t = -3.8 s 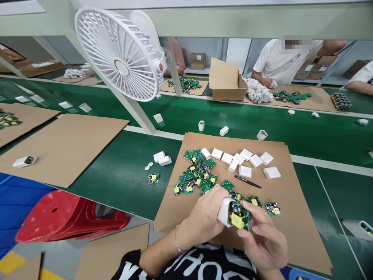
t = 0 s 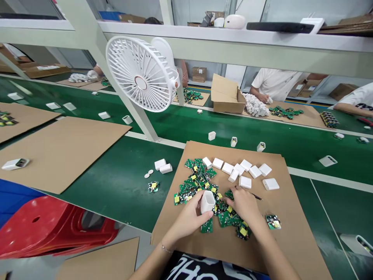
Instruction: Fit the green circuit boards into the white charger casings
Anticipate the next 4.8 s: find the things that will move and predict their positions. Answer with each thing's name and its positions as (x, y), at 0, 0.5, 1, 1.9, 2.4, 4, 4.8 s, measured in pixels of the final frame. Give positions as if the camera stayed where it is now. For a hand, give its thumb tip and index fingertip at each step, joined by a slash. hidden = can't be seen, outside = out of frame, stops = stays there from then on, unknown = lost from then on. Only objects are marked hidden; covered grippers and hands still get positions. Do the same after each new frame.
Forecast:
white charger casing: (207, 202) (218, 202) (226, 210) (235, 204) (241, 207) (228, 155) (222, 135)
green circuit board: (230, 196) (246, 196) (235, 211) (252, 216) (241, 223) hidden hidden
white charger casing: (212, 135) (212, 135) (212, 135) (212, 135) (212, 135) (274, 147) (272, 194)
left hand: (212, 212)/(212, 198) (219, 212)/(219, 191) (223, 222)/(232, 207) (225, 216)/(227, 205) (228, 221)/(228, 214) (215, 152)/(222, 155) (226, 141)/(226, 133)
right hand: (228, 197)/(229, 194) (256, 195)/(235, 186) (243, 201)/(232, 202) (254, 223)/(254, 204) (237, 233)/(248, 212) (269, 140)/(270, 140) (263, 199)/(266, 186)

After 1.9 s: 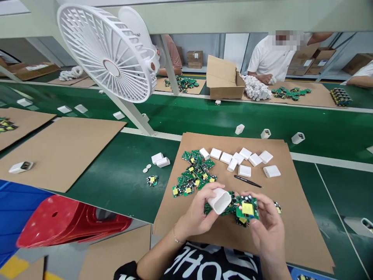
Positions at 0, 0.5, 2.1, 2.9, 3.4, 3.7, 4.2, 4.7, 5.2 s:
white charger casing: (219, 201) (225, 205) (219, 143) (217, 124) (223, 131) stops
green circuit board: (247, 208) (236, 214) hidden hidden hidden hidden hidden hidden hidden
white charger casing: (240, 129) (240, 129) (275, 132) (270, 182) (191, 183) (191, 194) (196, 199) (207, 206) (210, 216)
green circuit board: hidden hidden hidden hidden (218, 187) (219, 188) (218, 205) (243, 206) (229, 216)
left hand: (219, 208)/(220, 197) (223, 212)/(221, 207) (207, 142)/(215, 145) (222, 130)/(222, 121) (198, 188)/(200, 176) (198, 197)/(198, 186) (213, 203)/(209, 190) (212, 206)/(217, 197) (218, 211)/(222, 204)
right hand: (249, 214)/(249, 195) (232, 224)/(242, 203) (270, 126)/(272, 125) (261, 188)/(265, 174) (216, 186)/(216, 179) (217, 193)/(216, 182) (221, 202)/(214, 188) (245, 219)/(238, 192) (225, 234)/(229, 203)

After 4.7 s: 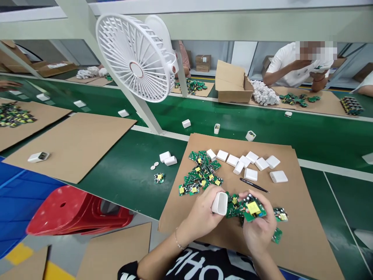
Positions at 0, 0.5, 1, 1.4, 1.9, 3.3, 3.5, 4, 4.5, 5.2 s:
white charger casing: (220, 204) (225, 212) (227, 218) (231, 213) (238, 216) (217, 120) (223, 123) stops
green circuit board: (252, 208) (239, 216) (236, 222) (233, 216) (229, 215) hidden hidden hidden hidden hidden
white charger casing: (186, 123) (186, 123) (186, 123) (186, 123) (186, 123) (246, 146) (226, 151) (189, 182) (206, 195) (219, 210)
green circuit board: hidden hidden hidden hidden hidden hidden hidden (214, 164) (227, 187) (246, 208)
left hand: (219, 206)/(225, 197) (227, 211)/(231, 205) (227, 214)/(234, 208) (226, 212)/(234, 205) (227, 216)/(237, 208) (221, 127)/(219, 118) (226, 159)/(229, 138) (200, 188)/(199, 175) (212, 195)/(222, 187) (214, 193)/(223, 206)
right hand: (255, 220)/(247, 194) (235, 233)/(239, 203) (237, 247)/(237, 209) (233, 235)/(234, 196) (233, 212)/(219, 206) (243, 151)/(244, 148) (225, 151)/(225, 151) (217, 167)/(214, 168) (228, 191)/(227, 175) (251, 222)/(248, 193)

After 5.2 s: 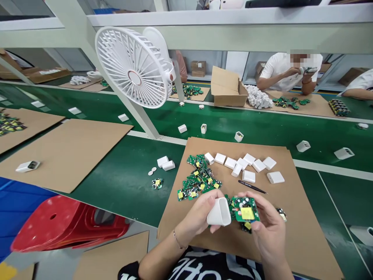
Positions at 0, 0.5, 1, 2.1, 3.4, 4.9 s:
white charger casing: (219, 212) (224, 215) (225, 213) (226, 217) (236, 203) (218, 130)
green circuit board: (245, 210) (238, 216) (239, 218) (240, 226) (235, 201) hidden
white charger casing: (182, 128) (182, 128) (182, 128) (182, 128) (182, 128) (247, 181)
left hand: (214, 196)/(223, 209) (221, 201)/(223, 210) (226, 203)/(226, 211) (225, 213)/(225, 218) (231, 217)/(234, 199) (229, 146)/(230, 136)
right hand: (251, 223)/(247, 195) (241, 228)/(238, 200) (241, 232)/(240, 204) (242, 243)/(239, 211) (230, 202)/(222, 189) (248, 193)/(244, 179)

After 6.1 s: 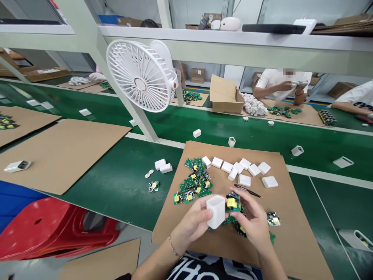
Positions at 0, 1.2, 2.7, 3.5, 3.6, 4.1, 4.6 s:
white charger casing: (216, 212) (223, 211) (210, 144) (214, 129) (218, 133) stops
green circuit board: (233, 203) (233, 216) hidden hidden hidden hidden hidden
white charger casing: (197, 133) (197, 133) (236, 140) (226, 154) (218, 154) (187, 191) (201, 213)
green circuit board: hidden hidden hidden hidden hidden (205, 174) (223, 210)
left hand: (214, 216)/(227, 199) (213, 197)/(219, 208) (199, 144)/(207, 146) (217, 135)/(215, 128) (217, 142)/(216, 136) (197, 195)/(194, 187) (206, 223)/(212, 210)
right hand: (232, 208)/(234, 191) (235, 224)/(233, 205) (233, 140)/(236, 136) (227, 161)/(223, 152) (218, 163)/(214, 153) (203, 173)/(205, 172) (223, 212)/(221, 197)

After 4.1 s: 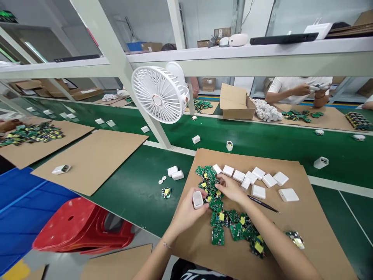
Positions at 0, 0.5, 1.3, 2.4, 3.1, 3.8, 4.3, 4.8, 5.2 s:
white charger casing: (198, 200) (209, 226) (228, 210) (238, 228) (221, 170) (219, 139) (228, 145) stops
green circuit board: (216, 182) (235, 224) (247, 219) (239, 240) hidden hidden hidden hidden hidden
white charger casing: (196, 139) (196, 139) (196, 139) (196, 139) (196, 139) (250, 146) (221, 166) (183, 207) (211, 217)
green circuit board: hidden hidden hidden hidden hidden hidden hidden (211, 185) (234, 213)
left hand: (208, 204)/(205, 196) (217, 237)/(223, 223) (223, 204)/(229, 220) (235, 225)/(241, 217) (212, 165)/(219, 166) (224, 139)/(222, 135) (221, 171)/(225, 154) (186, 204)/(190, 196) (204, 204)/(226, 210)
right hand: (213, 182)/(216, 180) (235, 226)/(232, 209) (256, 235)/(251, 207) (233, 241)/(226, 214) (254, 161)/(245, 163) (247, 150)/(249, 146) (221, 162)/(220, 158) (212, 179)/(211, 182) (236, 205)/(231, 204)

